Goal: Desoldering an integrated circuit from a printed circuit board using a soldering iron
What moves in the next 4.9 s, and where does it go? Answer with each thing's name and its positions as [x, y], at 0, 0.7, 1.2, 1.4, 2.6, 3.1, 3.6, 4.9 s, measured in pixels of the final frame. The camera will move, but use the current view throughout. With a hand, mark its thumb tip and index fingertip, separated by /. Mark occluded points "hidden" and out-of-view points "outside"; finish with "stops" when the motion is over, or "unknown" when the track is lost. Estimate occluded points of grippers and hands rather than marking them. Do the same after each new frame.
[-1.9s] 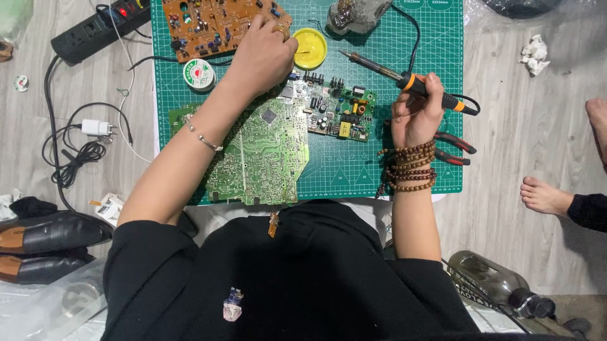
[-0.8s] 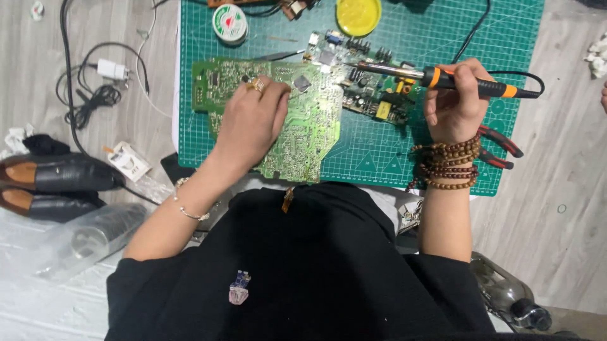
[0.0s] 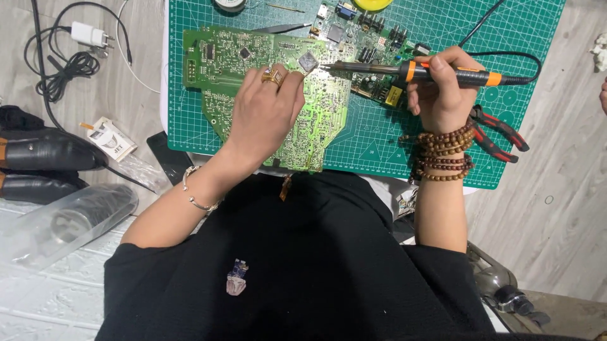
right hand: [437, 58]/[427, 68] [430, 58]/[419, 69] [428, 58]/[416, 67] [425, 56]/[414, 66] stops

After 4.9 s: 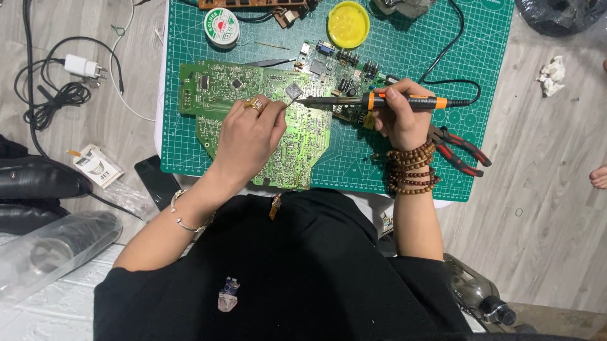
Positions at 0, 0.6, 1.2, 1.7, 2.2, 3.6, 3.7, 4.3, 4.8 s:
thin flux applicator stick: [289, 103] [290, 101] [283, 101] [287, 78] [286, 60] [326, 23] stops
left hand: [281, 107]/[284, 106] [281, 106]/[284, 105] [272, 103]/[277, 102] [275, 85]/[282, 81] [266, 71]/[276, 67] [302, 15]/outside [303, 26]/[299, 10] [304, 153]/[267, 89] [302, 156]/[262, 90]
right hand: [392, 88]/[380, 91] [395, 83]/[382, 90] [394, 85]/[382, 91] [394, 86]/[382, 93] [394, 87]/[383, 95] [399, 91]/[393, 102] [399, 93]/[394, 105] [392, 90]/[383, 99] [399, 86]/[392, 98]

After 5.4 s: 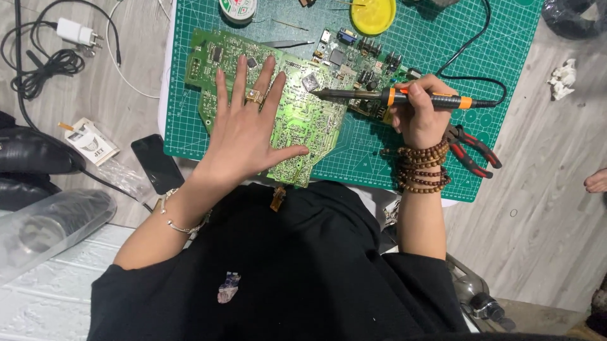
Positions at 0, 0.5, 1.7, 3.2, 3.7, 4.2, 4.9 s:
right hand: [415, 84]/[404, 93] [424, 79]/[413, 89] [425, 77]/[415, 87] [420, 78]/[412, 89] [416, 76]/[408, 89] [424, 74]/[415, 87] [424, 75]/[415, 86]

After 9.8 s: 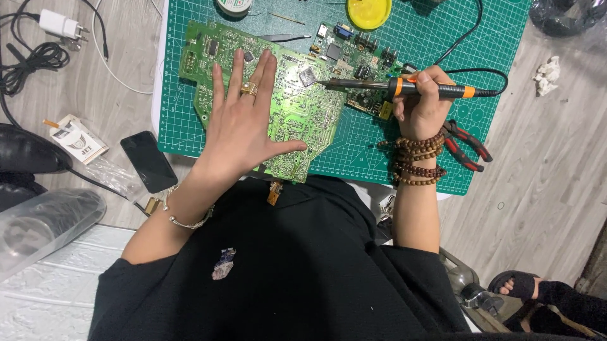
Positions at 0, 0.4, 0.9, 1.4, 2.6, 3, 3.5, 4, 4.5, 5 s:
orange and black soldering iron: [398, 87] [399, 86] [397, 87] [399, 87] [396, 87] [396, 86] [394, 86] [393, 86] [382, 90] [372, 91]
right hand: [425, 73]/[414, 83] [425, 73]/[416, 84] [423, 74]/[415, 86] [425, 73]/[415, 86] [423, 73]/[413, 85] [423, 73]/[414, 84] [421, 72]/[411, 84] [419, 70]/[407, 81] [405, 80]/[401, 87] [390, 81]/[387, 88]

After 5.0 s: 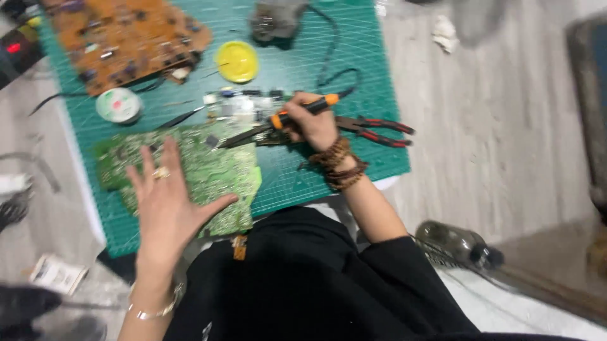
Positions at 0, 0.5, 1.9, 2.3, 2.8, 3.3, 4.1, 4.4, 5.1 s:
orange and black soldering iron: [277, 121] [282, 118] [285, 116] [289, 113] [287, 116] [293, 111] [290, 112] [301, 106] [310, 118]
left hand: [239, 200]/[168, 140] [235, 199]/[161, 139] [237, 196]/[165, 137] [237, 196]/[164, 137] [237, 197]/[164, 137] [240, 194]/[165, 138] [241, 194]/[166, 137] [242, 186]/[168, 136] [242, 194]/[183, 142]
right hand: [288, 107]/[289, 114] [295, 100]/[294, 110] [297, 96]/[297, 108] [302, 94]/[301, 105] [299, 97]/[301, 109] [306, 93]/[305, 103] [304, 95]/[302, 103] [316, 90]/[316, 95] [322, 103]/[315, 108]

